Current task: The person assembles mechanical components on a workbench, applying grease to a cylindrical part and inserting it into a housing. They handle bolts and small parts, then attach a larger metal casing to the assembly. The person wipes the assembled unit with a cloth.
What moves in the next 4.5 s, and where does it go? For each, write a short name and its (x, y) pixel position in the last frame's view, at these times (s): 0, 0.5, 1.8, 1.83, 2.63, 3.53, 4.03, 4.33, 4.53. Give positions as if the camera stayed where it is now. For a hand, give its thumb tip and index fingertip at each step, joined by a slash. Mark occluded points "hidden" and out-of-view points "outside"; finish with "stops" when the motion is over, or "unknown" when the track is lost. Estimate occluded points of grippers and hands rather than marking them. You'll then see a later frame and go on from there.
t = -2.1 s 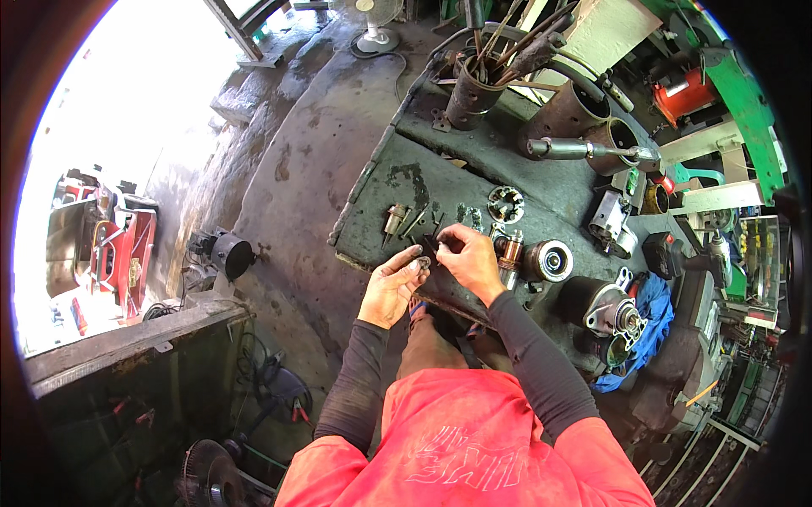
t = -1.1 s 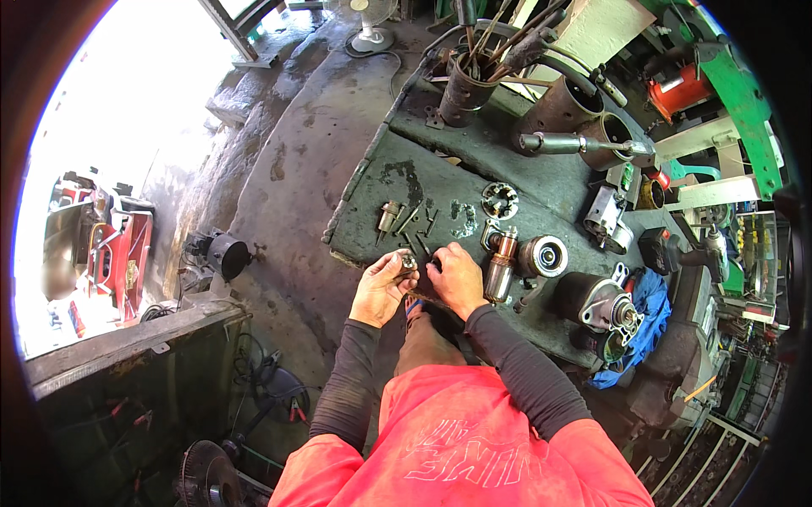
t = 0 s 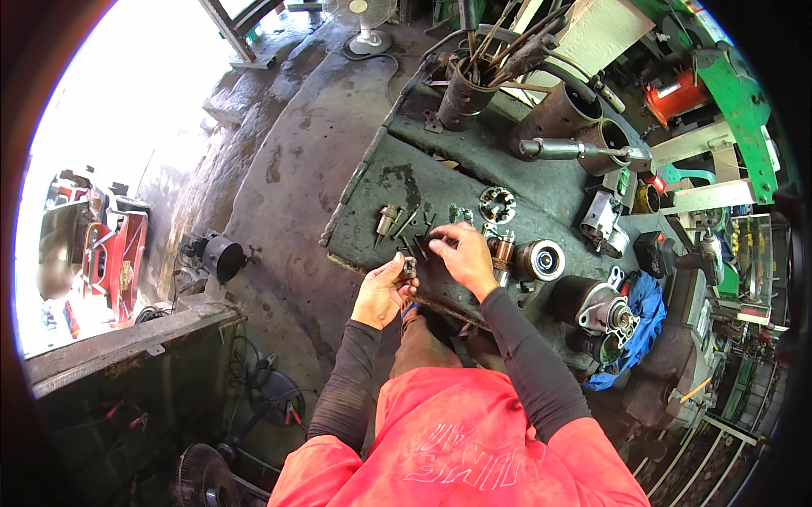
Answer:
small cylindrical gear with roller bearing: (409, 266) (400, 266) (397, 266) (397, 266) (400, 259) (469, 292) (561, 359) (652, 363) (648, 350)
left hand: (396, 256)/(409, 262) (385, 254)/(400, 262) (386, 254)/(398, 261) (386, 254)/(398, 261) (390, 247)/(402, 254) (464, 271)/(469, 287) (471, 320)/(482, 320) (468, 298)/(475, 314) (490, 294)/(492, 305)
right hand: (433, 245)/(438, 232) (431, 228)/(435, 220) (424, 238)/(418, 234) (424, 239)/(418, 235) (419, 242)/(421, 233) (467, 294)/(475, 285) (545, 363)/(553, 350) (633, 361)/(640, 353) (627, 348)/(634, 340)

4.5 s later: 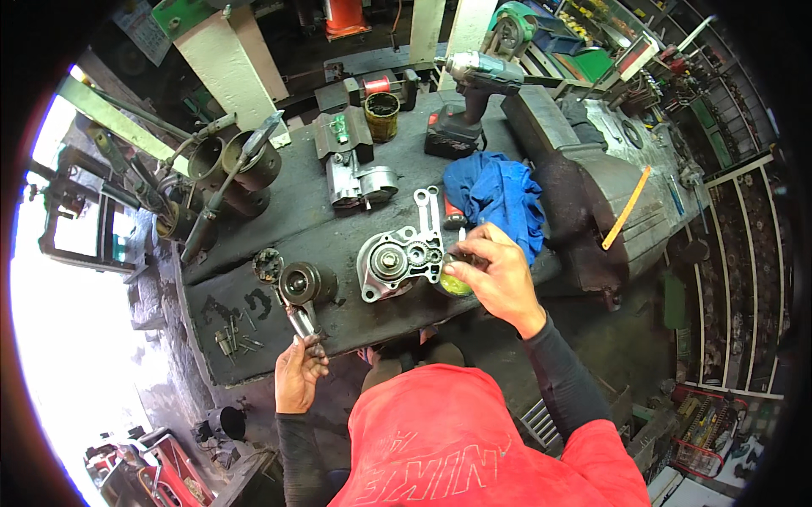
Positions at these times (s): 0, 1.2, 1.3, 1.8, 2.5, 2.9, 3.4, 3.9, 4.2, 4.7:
small cylindrical gear with roller bearing: (452, 260) (414, 250) (414, 251) (411, 259) (411, 259) (411, 259) (411, 259) (411, 259) (411, 259) hidden
left hand: (294, 340)/(315, 341) (302, 374)/(317, 374) (301, 378)/(315, 378) (304, 402)/(312, 403) (312, 401)/(318, 404) (309, 403)/(314, 405) (301, 400)/(305, 401) (304, 389)/(307, 392) (331, 386)/(339, 391) (378, 418)/(386, 426)
right hand: (450, 271)/(454, 253) (420, 258)/(418, 240) (421, 253)/(419, 233) (476, 297)/(468, 278) (446, 295)/(444, 258) (416, 291)/(426, 252) (443, 302)/(446, 271) (452, 314)/(451, 306) (559, 327)/(565, 309) (584, 135)/(584, 123)

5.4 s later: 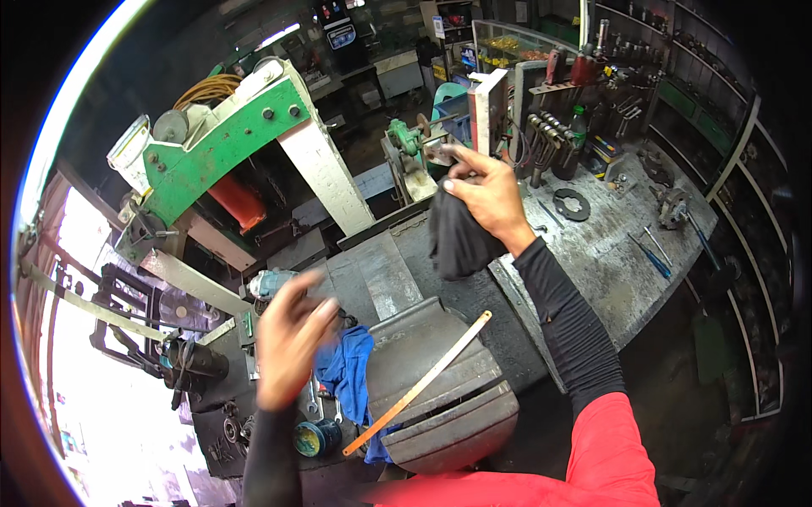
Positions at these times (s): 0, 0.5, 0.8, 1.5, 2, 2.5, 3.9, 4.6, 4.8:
dark gray cloth: (462, 233) (405, 221) (476, 256) (442, 219) (430, 212) (443, 222) (503, 256) (536, 212) (564, 171)
left hand: (327, 311)/(317, 288) (350, 189)/(380, 172) (443, 184)/(442, 203) (418, 163)/(422, 173) (402, 149)/(417, 171) (428, 163)/(437, 165) (510, 234)/(516, 229) (523, 226)/(530, 203) (512, 317)/(534, 274)
right hand: (445, 187)/(441, 148) (535, 139)/(486, 118) (462, 160)/(442, 152) (521, 195)/(464, 191) (485, 210)/(464, 185) (460, 213)/(464, 182) (490, 199)/(498, 190) (528, 182)/(523, 168) (553, 161)/(551, 153)

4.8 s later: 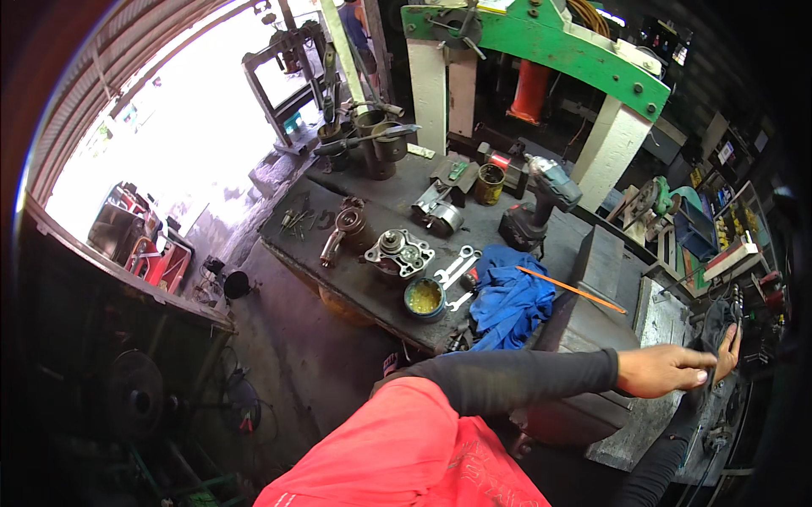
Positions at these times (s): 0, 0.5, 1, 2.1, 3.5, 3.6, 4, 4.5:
large metal casing: (438, 210) (438, 210) (438, 210) (433, 206) (329, 267) (332, 279) (342, 280) (351, 276)
dark gray cloth: (713, 336) (682, 322) (622, 300) (622, 300) (622, 300) hidden hidden hidden
red air die grinder: (472, 275) (472, 275) (472, 275) hidden (482, 274) (482, 280) (491, 277) (446, 225)
left hand: (695, 367)/(705, 360) (326, 212)/(349, 208) (389, 205)/(395, 198) (443, 197)/(433, 161) (318, 285)/(361, 231) (322, 297)/(368, 248) (331, 301)/(377, 244) (339, 296)/(386, 246)
right hand: (724, 323)/(724, 317) (718, 345)/(724, 335) (470, 343)/(481, 336) (443, 232)/(489, 201) (478, 278)/(498, 280) (482, 278)/(503, 275) (495, 271)/(525, 272) (437, 249)/(489, 209)

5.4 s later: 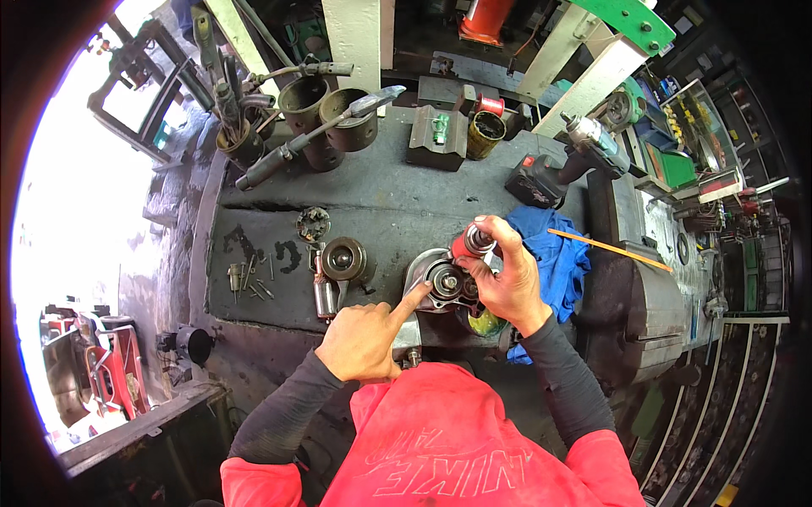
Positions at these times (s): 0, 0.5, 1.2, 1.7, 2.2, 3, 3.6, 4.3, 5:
large metal casing: (405, 340) (402, 338) (404, 336) (403, 334) (406, 334) (409, 306) (509, 267) (496, 252) (481, 274)
red air die grinder: (473, 245) (472, 326) (466, 318) (494, 300) (497, 292) (481, 199) (477, 200) stops
left hand: (395, 368)/(420, 283) (391, 367)/(421, 281) (391, 361)/(423, 281) (390, 360)/(424, 281) (396, 361)/(427, 282) (420, 330)/(378, 238) (523, 319)/(522, 198) (432, 270)/(436, 221) (438, 278)/(445, 250)
right hand: (467, 261)/(483, 224) (449, 336)/(483, 319) (446, 331)/(480, 314) (471, 313)/(517, 288) (483, 302)/(530, 271) (482, 203)/(466, 157) (491, 332)/(551, 206) (493, 298)/(539, 210) (481, 313)/(520, 229)

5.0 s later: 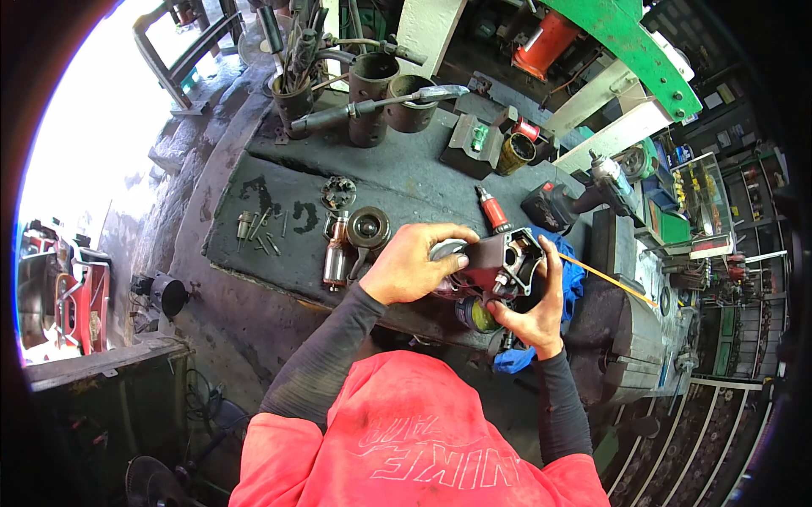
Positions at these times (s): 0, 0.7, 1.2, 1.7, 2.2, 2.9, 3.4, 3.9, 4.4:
silver starter drive housing: (447, 269) (447, 269) (447, 269) (447, 269) hidden hidden hidden hidden (453, 290)
large metal casing: (500, 267) (495, 271) (495, 269) (496, 271) (477, 275) (478, 275) (468, 269) (475, 292) (470, 276)
left hand: (462, 262)/(472, 239) (456, 265)/(464, 247) (452, 261)/(463, 243) (455, 265)/(463, 246) (463, 299)/(467, 237) (468, 309)/(475, 252) (463, 306)/(472, 247) (449, 303)/(475, 252) (458, 296)/(467, 255)
right hand: (491, 305)/(540, 236) (492, 308)/(533, 243) (487, 305)/(530, 239) (484, 327)/(530, 237) (475, 248)/(475, 221) (477, 256)/(467, 232) (470, 242)/(476, 200) (496, 341)/(533, 295) (482, 307)/(525, 270)

